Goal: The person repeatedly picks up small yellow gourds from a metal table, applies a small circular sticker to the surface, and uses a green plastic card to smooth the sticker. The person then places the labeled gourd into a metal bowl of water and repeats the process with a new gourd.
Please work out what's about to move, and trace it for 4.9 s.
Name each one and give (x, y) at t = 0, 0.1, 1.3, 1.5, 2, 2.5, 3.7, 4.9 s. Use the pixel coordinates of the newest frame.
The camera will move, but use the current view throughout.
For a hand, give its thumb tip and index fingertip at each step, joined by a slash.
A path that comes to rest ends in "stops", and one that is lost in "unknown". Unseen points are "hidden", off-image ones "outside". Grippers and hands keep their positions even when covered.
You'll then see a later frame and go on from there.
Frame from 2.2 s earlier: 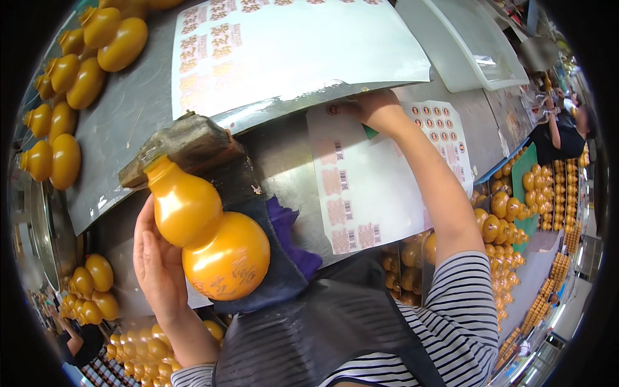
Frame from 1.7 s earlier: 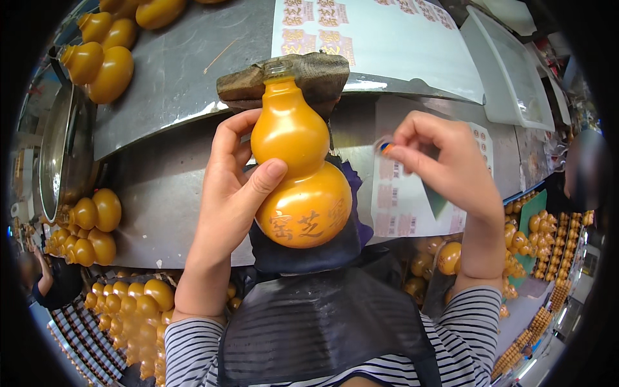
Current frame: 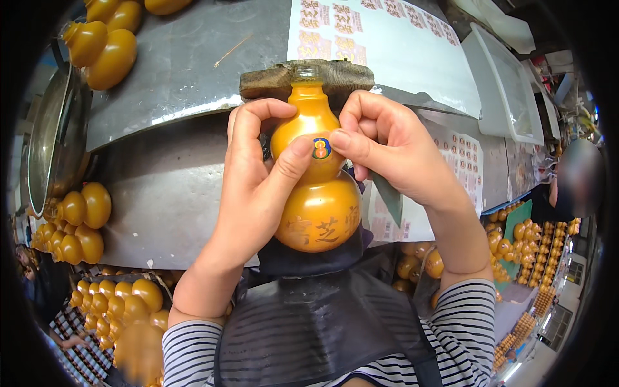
yellow gourd bottle with red characters: (314, 179) (312, 179) (316, 175) (307, 179) (316, 178) (317, 176) (314, 176) (347, 300)
green plastic card: (389, 198) (390, 199) (325, 88) (316, 160) (363, 144) (370, 121) (324, 107) hidden
small round sticker: (321, 148) (319, 148) (326, 147) (322, 138) (322, 142) (319, 135) (324, 149) hidden
left hand: (308, 142)/(287, 116) (306, 143)/(284, 117) (335, 161)/(287, 109) (270, 120)/(288, 103) (313, 115)/(283, 94) (290, 110)/(284, 91) (333, 165)/(290, 99) (241, 186)/(260, 148)
right hand: (327, 138)/(347, 143) (327, 142)/(350, 145) (315, 91)/(307, 60) (328, 196)/(315, 184) (368, 106)/(375, 86) (366, 100)/(379, 89) (320, 98)/(309, 71) (345, 280)/(371, 260)

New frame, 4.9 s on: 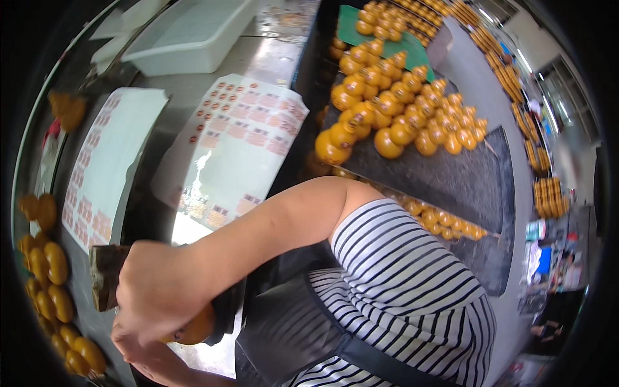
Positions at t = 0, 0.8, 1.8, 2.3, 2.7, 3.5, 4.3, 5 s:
yellow gourd bottle with red characters: (189, 324) (368, 147) hidden hidden hidden hidden hidden hidden
plain yellow gourd bottle: hidden hidden (32, 239) hidden outside outside outside outside
green plastic card: hidden hidden hidden (230, 144) (222, 149) (206, 159) (235, 151) (254, 156)
left hand: (122, 335)/(118, 316) (137, 280)/(143, 267) unknown
right hand: (153, 326)/(156, 303) (381, 126)/(385, 128) (265, 86)/(255, 73) (199, 130)/(186, 121) (167, 167)/(159, 151) (169, 151)/(157, 138) (206, 134)/(195, 126) (230, 142)/(219, 134)

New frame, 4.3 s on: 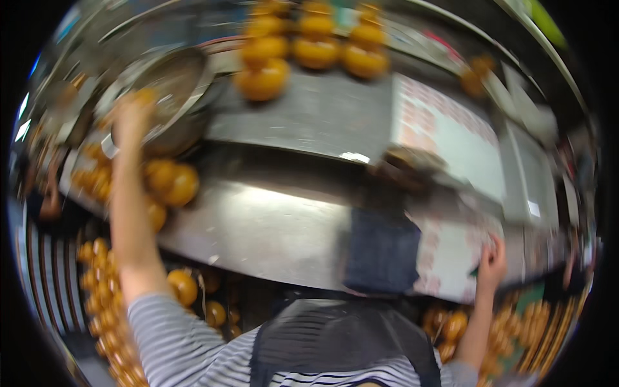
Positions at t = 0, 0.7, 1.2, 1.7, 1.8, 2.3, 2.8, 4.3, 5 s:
plain yellow gourd bottle: (143, 101) (128, 103) (108, 108) (218, 138) (280, 157) (409, 216) (396, 216) (401, 212) (407, 219)
green plastic card: (475, 272) (457, 276) hidden hidden hidden (469, 301) hidden hidden (460, 234)
barcode label sticker: hidden (468, 233) (453, 263) (451, 290) (454, 287) (468, 266) (436, 264) (407, 249) (406, 248)
left hand: (151, 106)/(138, 97) (125, 111)/(116, 112) (95, 91)/(94, 89) unknown
right hand: (486, 248)/(491, 237) (467, 255)/(470, 243) (446, 284)/(452, 274) (450, 298)/(453, 293) (457, 294)/(458, 292) (467, 270)/(464, 274) (436, 270)/(440, 259) (402, 264)/(416, 231) (466, 227)/(462, 206)

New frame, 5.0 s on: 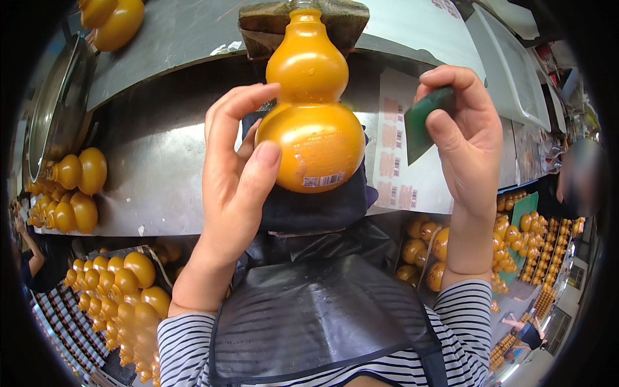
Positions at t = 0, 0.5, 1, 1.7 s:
green plastic card: (424, 124) (419, 111) (414, 100) (334, 205)
left hand: (295, 154)/(275, 89) (298, 128)/(267, 80) (334, 194)/(271, 88) (285, 191)/(281, 105)
right hand: (432, 110)/(418, 75) (335, 191)/(335, 135) (417, 89)/(410, 54) (341, 234)/(329, 237)

